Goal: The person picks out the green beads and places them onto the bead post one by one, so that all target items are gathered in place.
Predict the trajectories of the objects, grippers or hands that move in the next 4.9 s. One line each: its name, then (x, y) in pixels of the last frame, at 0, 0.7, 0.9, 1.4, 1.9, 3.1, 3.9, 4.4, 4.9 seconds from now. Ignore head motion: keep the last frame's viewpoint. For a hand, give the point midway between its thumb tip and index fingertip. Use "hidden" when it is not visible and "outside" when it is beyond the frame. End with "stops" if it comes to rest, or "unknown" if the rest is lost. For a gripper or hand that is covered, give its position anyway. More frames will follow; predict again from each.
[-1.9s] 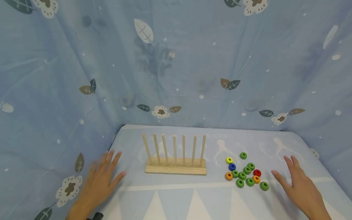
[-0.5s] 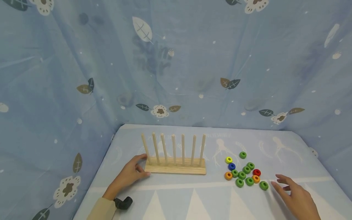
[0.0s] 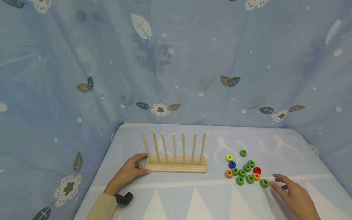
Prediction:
green wooden bead: (265, 183) (264, 183) (264, 182) (264, 182) (267, 182) (250, 154) (238, 144) (225, 138) (213, 134)
right hand: (269, 181) (261, 185) (262, 184) (262, 185) (265, 184) (247, 155) (236, 145) (224, 139) (211, 135)

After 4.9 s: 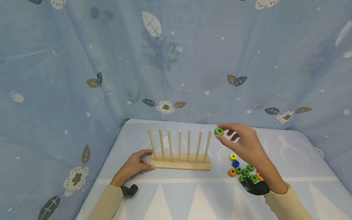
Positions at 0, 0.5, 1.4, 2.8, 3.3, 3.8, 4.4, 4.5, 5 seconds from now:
green wooden bead: (219, 132) (211, 129) (211, 130) (206, 152) (205, 156) (205, 159) stops
right hand: (217, 133) (210, 130) (209, 132) (203, 154) (202, 159) (202, 160) (207, 161) (210, 162) (226, 168)

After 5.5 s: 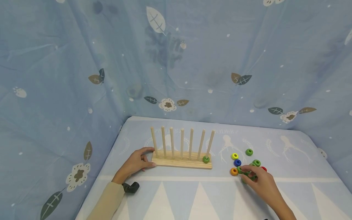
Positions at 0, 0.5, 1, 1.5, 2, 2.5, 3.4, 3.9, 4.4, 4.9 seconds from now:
green wooden bead: (255, 178) (255, 178) (255, 178) (256, 178) (254, 181) (256, 179) (251, 164) (244, 155) (236, 146) (229, 139)
right hand: (239, 174) (244, 176) (247, 178) (253, 180) (252, 183) (254, 180) (250, 164) (242, 155) (233, 147) (226, 140)

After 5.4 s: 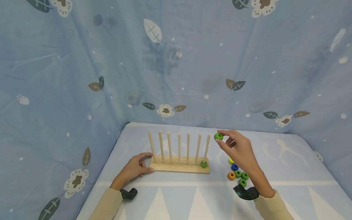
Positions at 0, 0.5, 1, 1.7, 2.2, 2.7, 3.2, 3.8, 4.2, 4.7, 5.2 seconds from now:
green wooden bead: (218, 137) (215, 134) (211, 134) (210, 133) (209, 138) (207, 145) (205, 155) (204, 161) stops
right hand: (216, 138) (212, 135) (208, 134) (207, 134) (207, 139) (206, 147) (204, 156) (203, 161) (208, 161) (222, 165) (234, 174)

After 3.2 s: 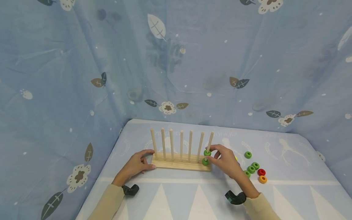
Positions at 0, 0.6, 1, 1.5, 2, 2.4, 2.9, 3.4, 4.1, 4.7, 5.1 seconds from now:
green wooden bead: (244, 181) (244, 181) (244, 181) (244, 181) (244, 181) (244, 181) (244, 182) (245, 183) (249, 172) (245, 162) (240, 155)
right hand: (206, 154) (205, 159) (210, 159) (224, 163) (236, 173) (239, 179) (241, 183) (242, 184) (245, 172) (242, 162) (237, 156)

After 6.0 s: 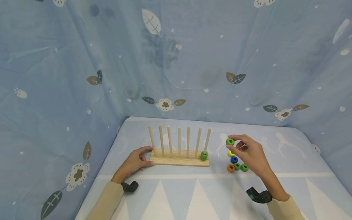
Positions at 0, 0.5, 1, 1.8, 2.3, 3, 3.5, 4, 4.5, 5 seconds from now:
green wooden bead: (230, 142) (226, 138) (222, 133) (217, 128) (213, 127) (210, 127) (209, 130) (207, 136) (206, 141) (205, 147)
right hand: (227, 143) (224, 139) (221, 134) (215, 130) (211, 129) (208, 129) (207, 132) (205, 137) (204, 143) (203, 149)

